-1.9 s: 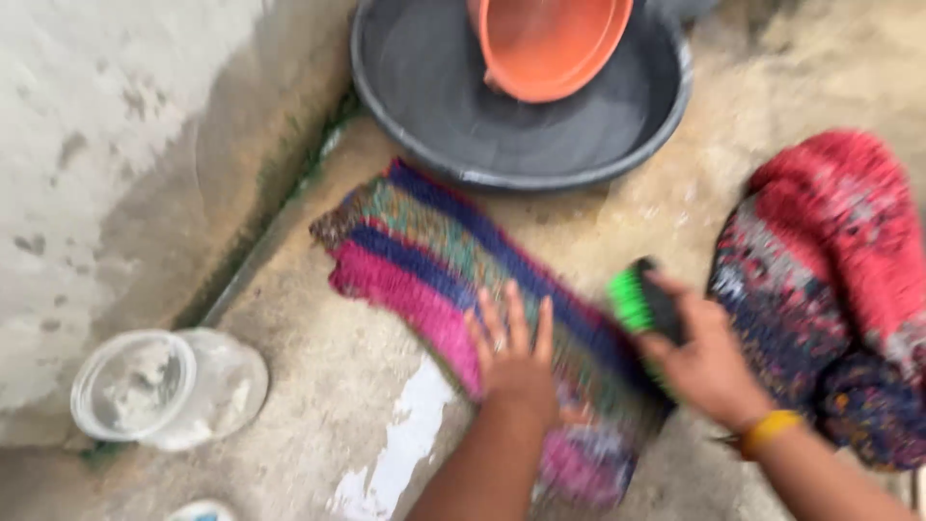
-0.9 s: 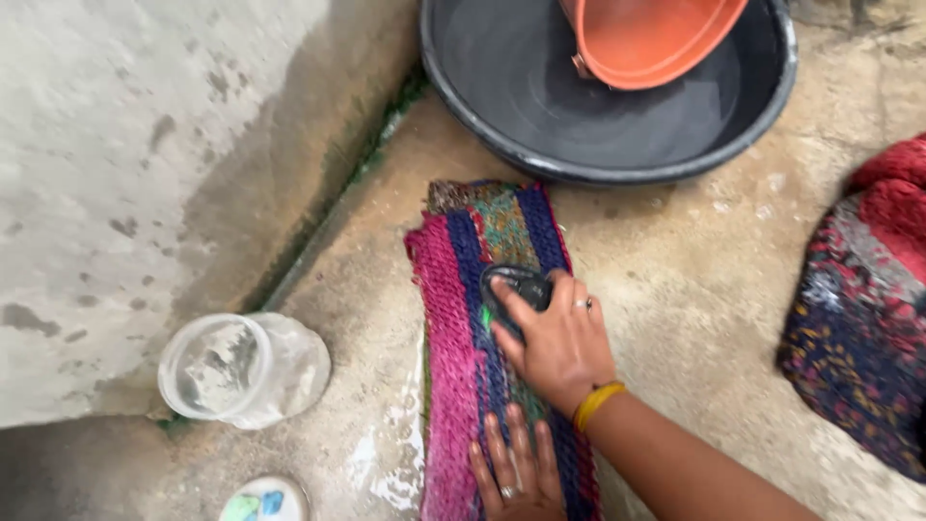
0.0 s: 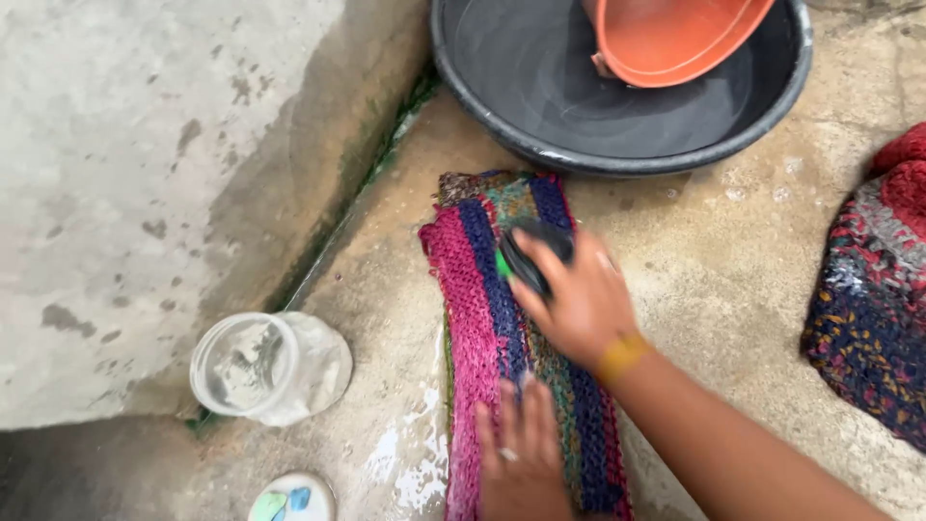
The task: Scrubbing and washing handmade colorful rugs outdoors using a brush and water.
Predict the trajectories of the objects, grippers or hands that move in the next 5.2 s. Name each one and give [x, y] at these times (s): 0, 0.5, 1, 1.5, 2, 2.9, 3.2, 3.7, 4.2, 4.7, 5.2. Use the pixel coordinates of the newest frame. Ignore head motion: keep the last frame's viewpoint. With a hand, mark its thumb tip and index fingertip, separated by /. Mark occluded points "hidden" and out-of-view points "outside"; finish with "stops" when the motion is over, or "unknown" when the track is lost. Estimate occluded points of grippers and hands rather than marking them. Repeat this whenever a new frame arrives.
striped multicolor knitted rug: [524, 362] [516, 349] [537, 382] [540, 358] stops
black scrub brush with green bristles: [535, 256] [515, 207] [622, 337] [578, 214] [554, 225] [567, 352] [642, 259] [587, 321] [565, 368] [579, 267] [570, 375]
left hand: [571, 458]/[521, 380] [560, 484]/[465, 328] [509, 512]/[513, 330] [499, 400]/[492, 330] [482, 379]/[481, 334] [502, 376]/[490, 316] [516, 418]/[492, 316] [541, 466]/[491, 311] [555, 478]/[495, 309] [558, 478]/[492, 308] [535, 416]/[493, 315]
right hand: [512, 289]/[519, 239] [497, 237]/[501, 196] [589, 365]/[613, 306] [551, 245]/[564, 200] [535, 254]/[542, 205] [556, 378]/[570, 318] [625, 296]/[629, 250] [572, 366]/[572, 299] [556, 386]/[557, 322] [551, 297]/[581, 243] [536, 401]/[572, 340]

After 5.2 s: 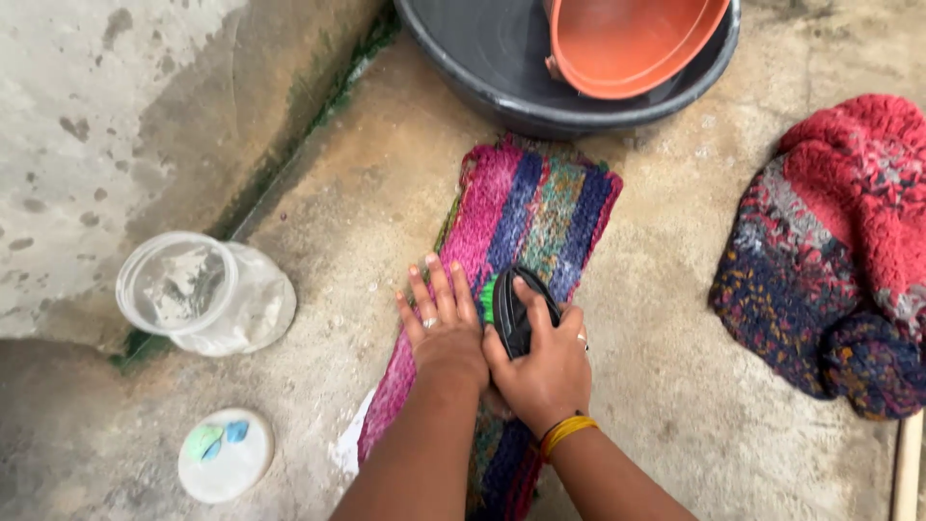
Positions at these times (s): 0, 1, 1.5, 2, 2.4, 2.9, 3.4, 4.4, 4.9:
striped multicolor knitted rug: [492, 326] [492, 326] [492, 326] [492, 326] [492, 326] [492, 326] [492, 326] [492, 293] [506, 306]
black scrub brush with green bristles: [518, 310] [497, 264] [474, 315] [486, 137] [508, 213] [515, 334] [562, 212] [657, 280] [525, 299]
left hand: [487, 355]/[452, 260] [464, 346]/[458, 321] [473, 351]/[464, 345] [462, 358]/[454, 309] [462, 350]/[456, 332] [459, 340]/[454, 319] [455, 349]/[456, 318] [510, 355]/[478, 269] [485, 346]/[477, 329]
right hand: [487, 332]/[522, 279] [487, 297]/[479, 240] [463, 343]/[450, 286] [460, 166]/[471, 117] [484, 238]/[490, 186] [504, 354]/[497, 295] [540, 238]/[565, 185] [626, 304]/[666, 256] [518, 319]/[521, 261]

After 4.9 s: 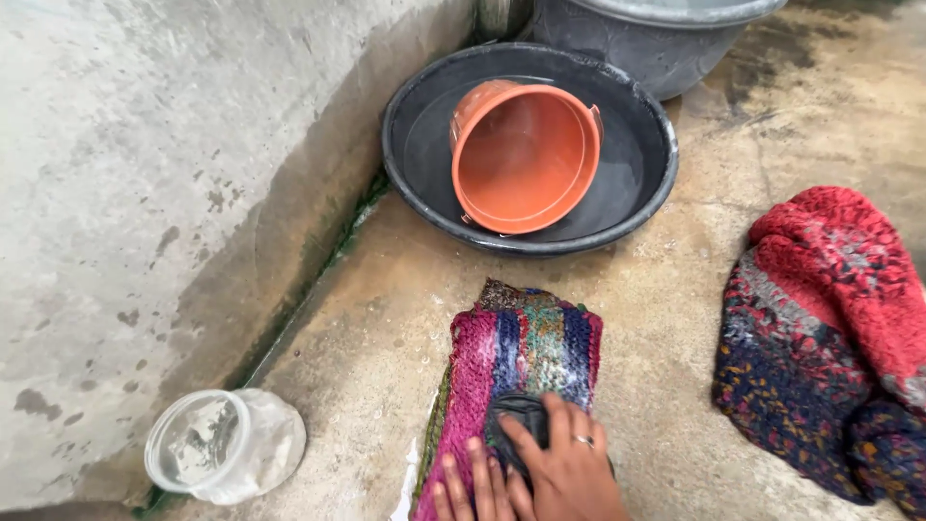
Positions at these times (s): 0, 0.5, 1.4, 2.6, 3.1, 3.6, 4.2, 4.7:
black scrub brush with green bristles: [527, 434] [553, 296] [482, 286] [571, 315] [492, 337] [480, 401] [547, 429] [682, 346]
left hand: [496, 483]/[485, 465] [494, 471]/[488, 451] [500, 467]/[493, 452] [506, 490]/[498, 445] [512, 496]/[497, 440] [529, 508]/[504, 453] [520, 501]/[501, 440] outside/[500, 441]
right hand: [522, 456]/[517, 395] [530, 324]/[544, 292] [464, 315]/[466, 279] [554, 341]/[556, 299] [481, 369]/[469, 321] [471, 427]/[454, 376] [534, 442]/[516, 385] [639, 366]/[671, 328]

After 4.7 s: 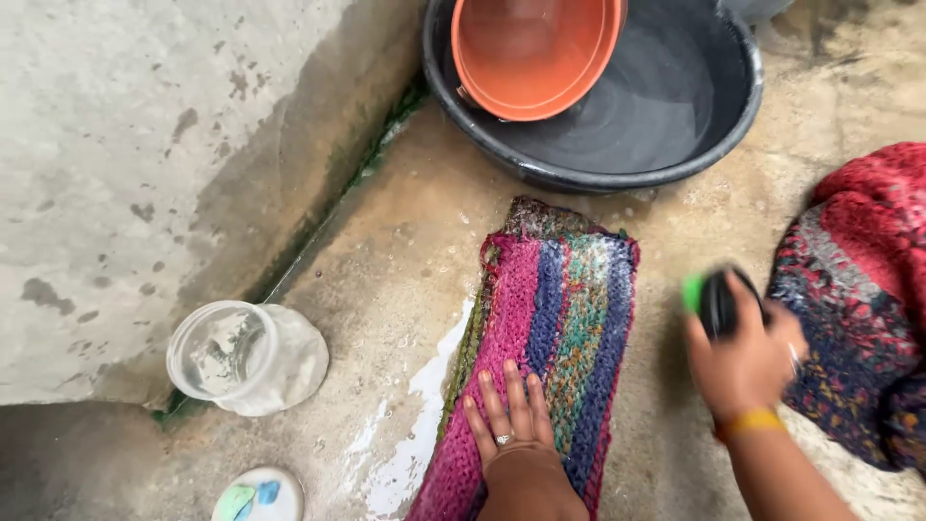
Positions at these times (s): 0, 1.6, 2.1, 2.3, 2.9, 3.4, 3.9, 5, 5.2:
striped multicolor knitted rug: [538, 376] [546, 371] [544, 377] [538, 383] [530, 365] [571, 346] [582, 353] [606, 347] [606, 347]
black scrub brush with green bristles: [723, 304] [754, 407] [754, 407] [754, 407] [754, 407] [754, 407] [734, 377] [557, 331] [570, 259]
left hand: [550, 457]/[528, 376] [419, 341]/[407, 316] [483, 333]/[492, 312] [483, 344]/[484, 330] [451, 421]/[454, 369] [565, 429]/[554, 418] [629, 460]/[599, 339] [605, 434]/[605, 387] [596, 440]/[614, 382]
right hand: [681, 317]/[724, 281] [652, 473]/[649, 454] unknown

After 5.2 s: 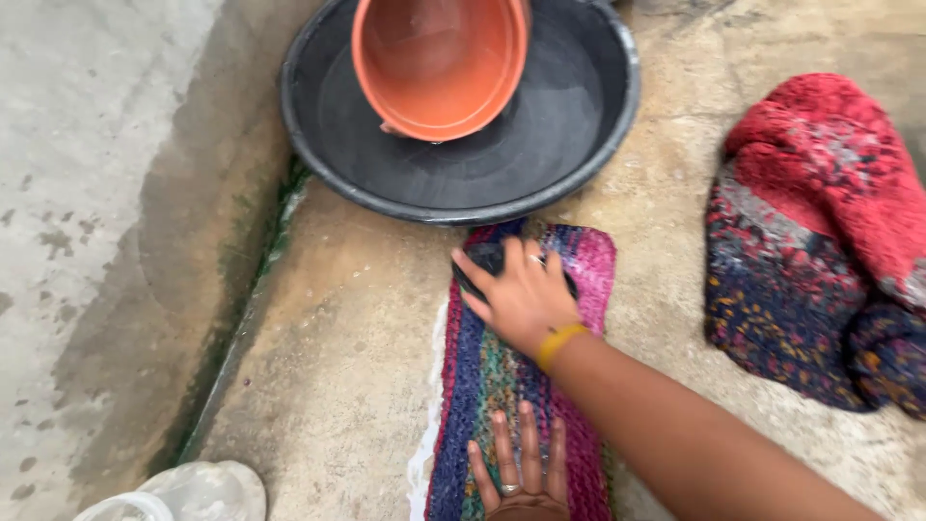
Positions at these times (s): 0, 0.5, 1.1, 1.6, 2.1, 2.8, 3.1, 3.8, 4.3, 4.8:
striped multicolor knitted rug: [528, 391] [528, 391] [528, 391] [528, 391] [520, 412] [521, 404] stops
black scrub brush with green bristles: [499, 275] [494, 332] [544, 379] [570, 246] [530, 388] [482, 287] [472, 294] [481, 368] [534, 273] [546, 240]
left hand: [559, 467]/[559, 405] [563, 514]/[436, 429] [456, 431]/[438, 424] unknown
right hand: [463, 302]/[450, 256] [483, 373]/[451, 326] [567, 391]/[535, 339] [559, 275]/[560, 217] [520, 439]/[478, 385] [465, 318]/[443, 267] [459, 316]/[444, 271] [472, 409]/[446, 343] [531, 298]/[523, 245] [539, 255]/[548, 209]

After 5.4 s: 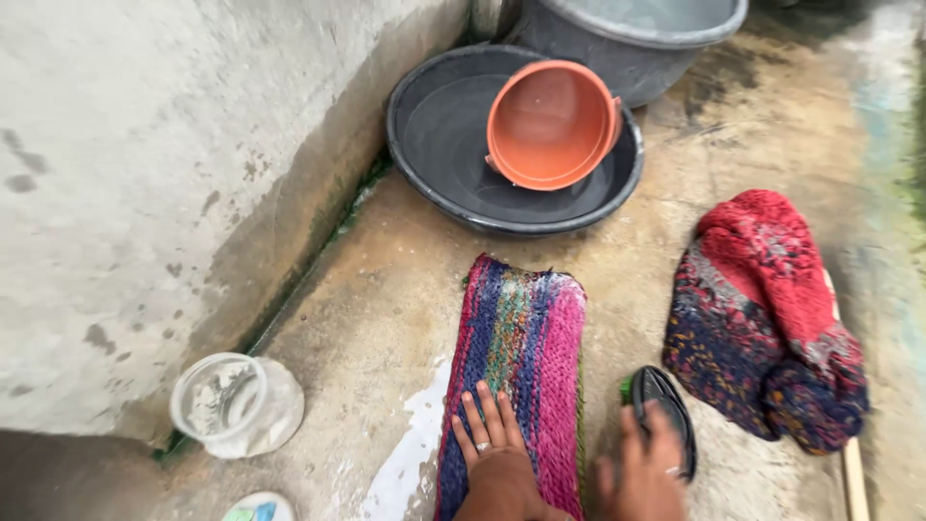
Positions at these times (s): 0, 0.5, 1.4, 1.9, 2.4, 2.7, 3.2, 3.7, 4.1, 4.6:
striped multicolor knitted rug: [514, 408] [514, 408] [501, 417] [528, 396] [533, 403] [543, 392] [534, 382] [550, 384] [548, 384] [548, 402]
black scrub brush with green bristles: [660, 417] [670, 443] [670, 443] [670, 443] [670, 443] [677, 417] [658, 400] [607, 382] [608, 383] [610, 395]
left hand: [551, 512]/[491, 401] [516, 506]/[511, 499] outside/[531, 487] [555, 466]/[549, 419] [470, 492]/[462, 480] [534, 497]/[492, 435] [530, 464]/[526, 457] [550, 435]/[549, 422] [542, 348]/[531, 276] [577, 506]/[582, 467]
right hand: [597, 463]/[629, 410] [527, 497]/[572, 470] [555, 420]/[592, 421] [571, 297]/[562, 290] [516, 337]/[515, 318] [626, 424]/[668, 382] [624, 427]/[663, 373] [587, 414]/[610, 358] [593, 409]/[616, 360] [597, 437]/[595, 362]

